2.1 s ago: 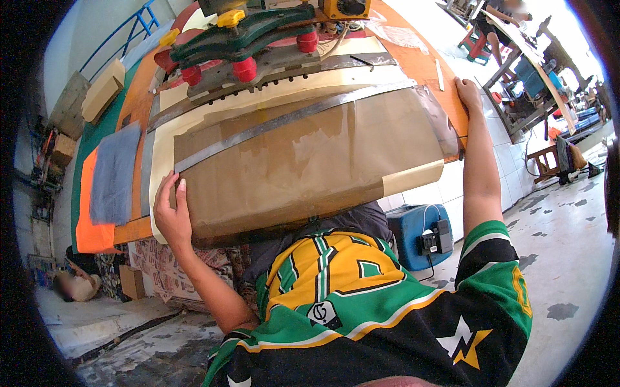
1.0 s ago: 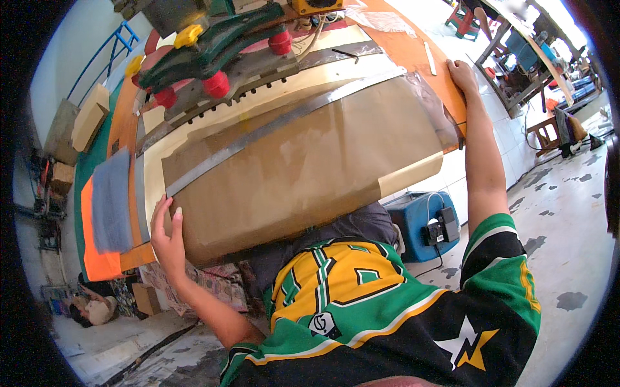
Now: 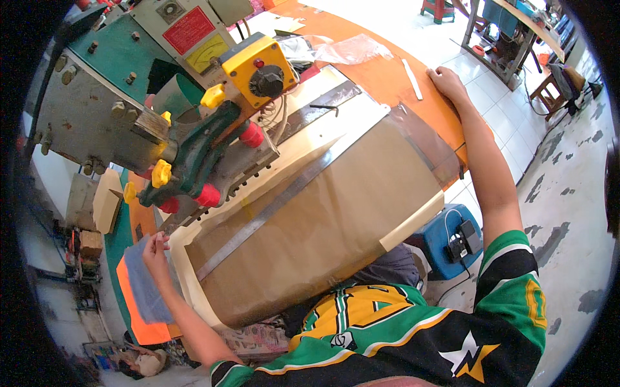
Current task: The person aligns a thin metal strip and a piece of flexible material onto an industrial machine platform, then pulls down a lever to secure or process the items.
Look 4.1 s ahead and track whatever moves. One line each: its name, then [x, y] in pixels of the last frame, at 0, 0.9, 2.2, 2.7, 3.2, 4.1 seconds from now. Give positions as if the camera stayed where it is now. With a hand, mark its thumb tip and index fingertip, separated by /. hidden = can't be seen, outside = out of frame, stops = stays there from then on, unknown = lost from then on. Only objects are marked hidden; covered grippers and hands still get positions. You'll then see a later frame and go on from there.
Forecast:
left hand: [158, 235]/[162, 233] [153, 231]/[156, 230] [156, 237]/[146, 231] [159, 243]/[142, 237] [163, 238]/[155, 234] [152, 238]/[152, 242]
right hand: [429, 71]/[436, 76] [388, 46]/[400, 58] [342, 91]/[347, 81] [355, 102]/[348, 82] [354, 102]/[348, 83] [345, 87]/[350, 80]

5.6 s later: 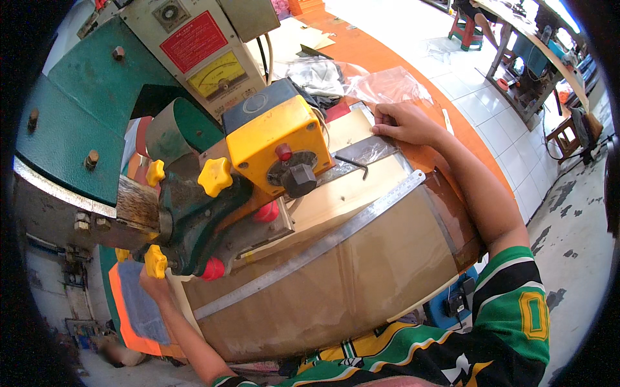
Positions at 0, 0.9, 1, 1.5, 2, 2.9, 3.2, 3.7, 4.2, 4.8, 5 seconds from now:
thin dark metal strip: [334, 168] [334, 167] [333, 168] [333, 167] [330, 167] [337, 152] [332, 146] [337, 143] [343, 136] stops
left hand: [157, 262]/[155, 263] [161, 259]/[158, 250] [163, 254]/[159, 247] [171, 257]/[164, 247] [169, 259]/[164, 249] [151, 264]/[152, 259] [157, 258]/[155, 253] [167, 255]/[160, 248] [162, 265]/[158, 252] [163, 259]/[160, 256] [163, 260]/[158, 256]
right hand: [375, 129]/[384, 123] [375, 129]/[383, 122] [376, 129]/[383, 124] [378, 127]/[386, 122] [380, 118]/[388, 115] [385, 147]/[380, 123] [377, 136]/[375, 114] stops

